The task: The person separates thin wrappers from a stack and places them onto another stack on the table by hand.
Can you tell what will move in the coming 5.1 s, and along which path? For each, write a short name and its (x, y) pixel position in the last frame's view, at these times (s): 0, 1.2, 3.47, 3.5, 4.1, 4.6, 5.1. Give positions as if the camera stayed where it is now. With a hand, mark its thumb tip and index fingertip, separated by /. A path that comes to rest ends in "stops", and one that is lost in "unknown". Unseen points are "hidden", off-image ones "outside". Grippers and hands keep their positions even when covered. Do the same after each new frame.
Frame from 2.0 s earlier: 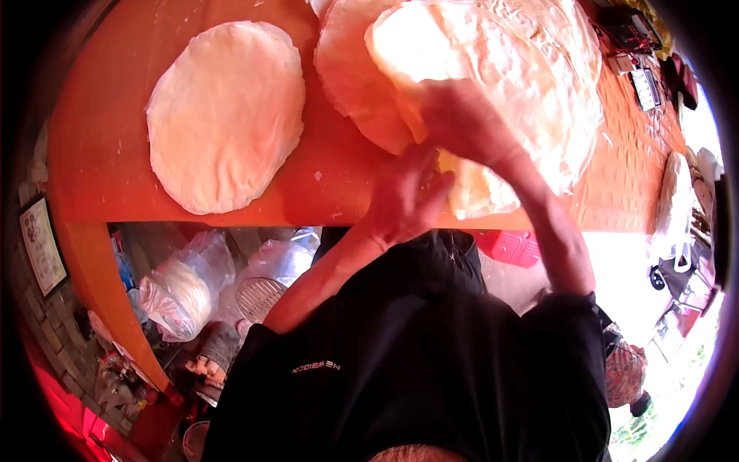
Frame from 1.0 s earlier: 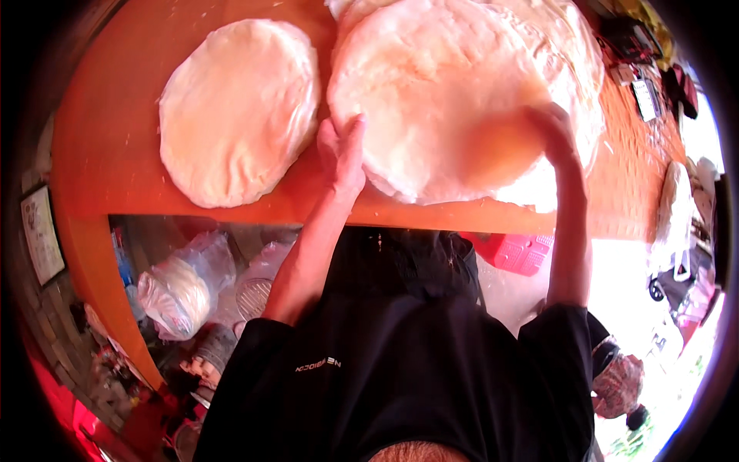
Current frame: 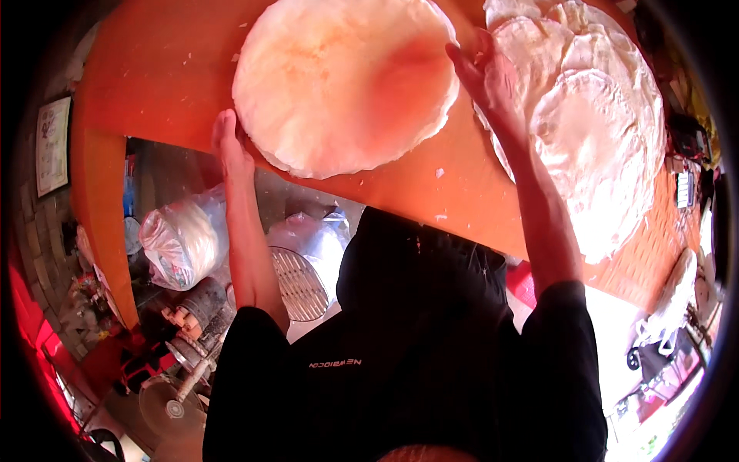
thin round pale wrapper: (589, 156) (592, 159) (591, 176) (590, 175) (607, 143) (617, 121) (612, 128)
left hand: (242, 112)/(236, 107) (271, 165)/(279, 157) (528, 159)/(538, 159) (532, 162)/(540, 160) (554, 151)/(552, 147) (571, 146)/(565, 142) (587, 150)/(589, 152)
right hand: (450, 55)/(475, 39) (559, 221)/(578, 197) (551, 235)/(569, 211) (548, 239)/(567, 212) (693, 207)/(691, 192) (611, 172)/(607, 162) (589, 168)/(600, 154)

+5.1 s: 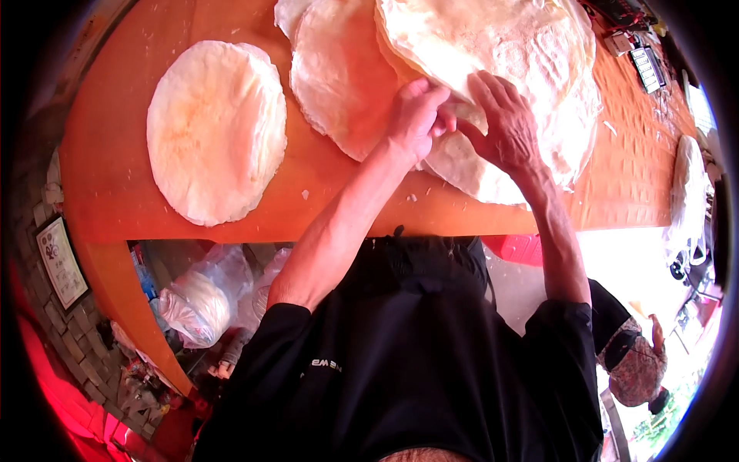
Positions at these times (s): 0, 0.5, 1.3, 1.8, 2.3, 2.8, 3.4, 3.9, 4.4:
thin round pale wrapper: (479, 40) (490, 41) (551, 31) (581, 30) (515, 49) (454, 76) (453, 71) (493, 73) (491, 98)
left hand: (448, 85)/(456, 86) (428, 109)/(427, 102) (446, 92)/(460, 95) (478, 97)/(485, 96) (494, 94)/(470, 71) (384, 129)/(386, 123) (374, 118)/(398, 117) (424, 151)/(422, 146) (435, 150)/(429, 148)
right hand: (470, 103)/(476, 79) (559, 41)/(554, 46) unknown

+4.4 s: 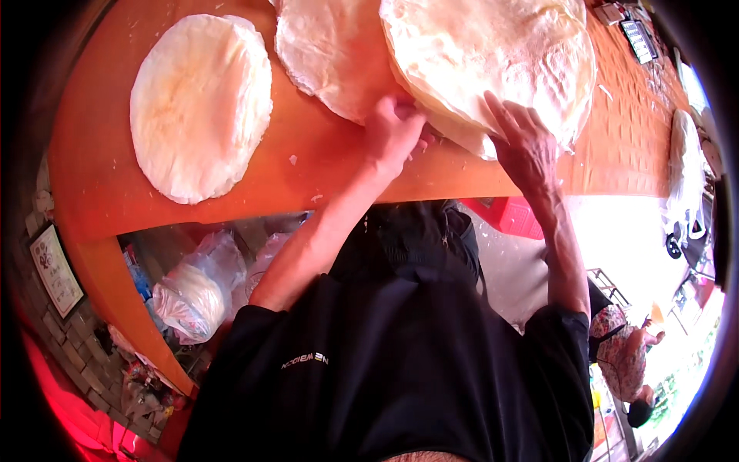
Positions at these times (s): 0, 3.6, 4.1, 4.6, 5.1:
thin round pale wrapper: (485, 52) hidden (642, 82) (428, 68) (411, 79)
thin round pale wrapper: hidden (446, 92) (433, 91) (403, 178) hidden
left hand: (429, 106)/(423, 105) (365, 131)/(376, 128) (358, 134)/(376, 129) (341, 130)/(375, 122) (337, 132)/(362, 113)

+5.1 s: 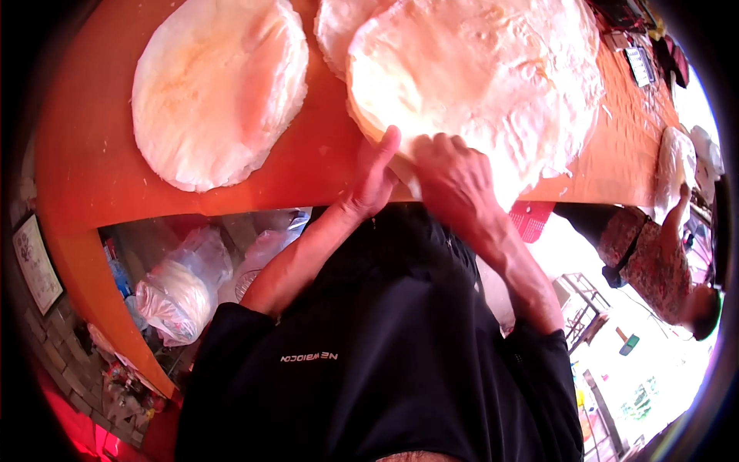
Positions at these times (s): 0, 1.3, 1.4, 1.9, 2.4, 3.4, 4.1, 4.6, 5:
thin round pale wrapper: (460, 87) (435, 83) (435, 81) (455, 82) (443, 83) (433, 80) (439, 66) (495, 38) (466, 61)
left hand: (387, 127)/(402, 112) (342, 96)/(337, 76) (341, 95)/(340, 78) (336, 103)/(344, 78) (359, 99)/(345, 87) (359, 110)/(345, 91) (339, 98)/(339, 89) (345, 102)/(351, 91) (351, 103)/(350, 90)
right hand: (424, 169)/(428, 157) (529, 71)/(525, 70) (533, 80)/(526, 77) (549, 89)/(544, 87) (532, 99)/(524, 100) (465, 7)/outside outside outside unknown

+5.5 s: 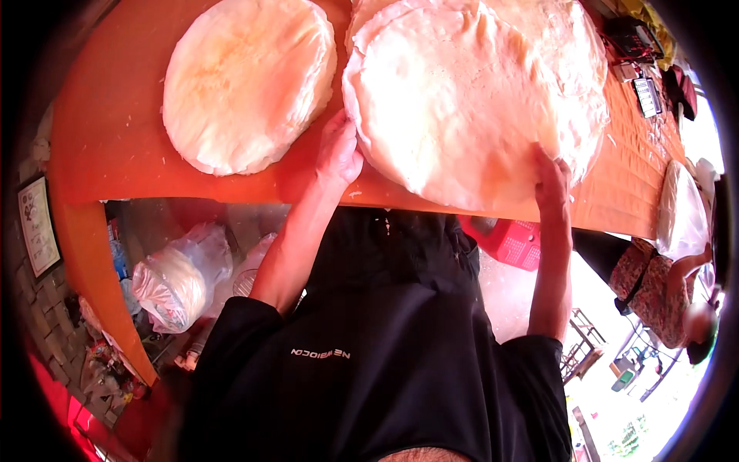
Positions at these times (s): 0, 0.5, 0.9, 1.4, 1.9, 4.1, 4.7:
thin round pale wrapper: (453, 104) (457, 105) (460, 104) (461, 94) (469, 99) (492, 91) (438, 86)
left hand: (363, 111)/(370, 101) (372, 109)/(379, 98) (405, 125)/(401, 101) (352, 98)/(387, 90) (380, 110)/(381, 97) (352, 97)/(377, 90) (367, 112)/(371, 98)
right hand: (538, 147)/(535, 149) (531, 140)/(567, 133) (432, 163)/(437, 127) (393, 126)/(404, 122) (541, 138)/(555, 143) (609, 124)/(600, 127) unknown

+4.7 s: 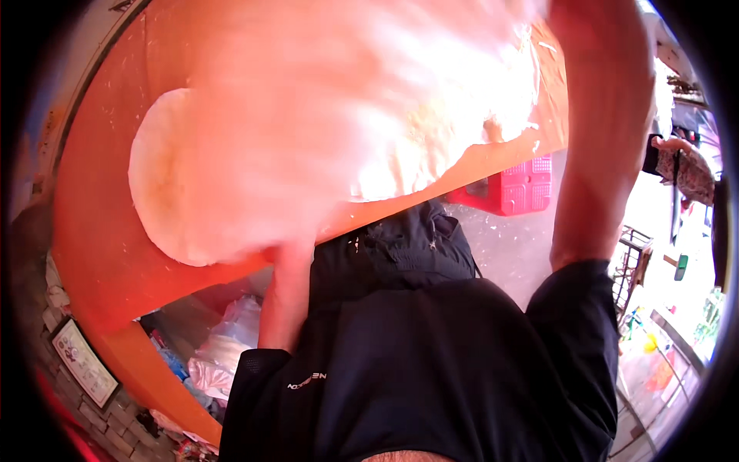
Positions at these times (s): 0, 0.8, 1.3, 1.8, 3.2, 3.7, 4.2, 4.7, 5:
thin round pale wrapper: (335, 104) (373, 101) (372, 106) (367, 107) (197, 179) stops
left hand: (304, 153)/(303, 138) (271, 151)/(295, 130) (261, 159)/(293, 132) (307, 127)/(292, 113) (173, 243)/(170, 241) (170, 248)/(169, 246) (167, 253)/(166, 251) (198, 216)/(196, 209) (368, 116)/(372, 111)

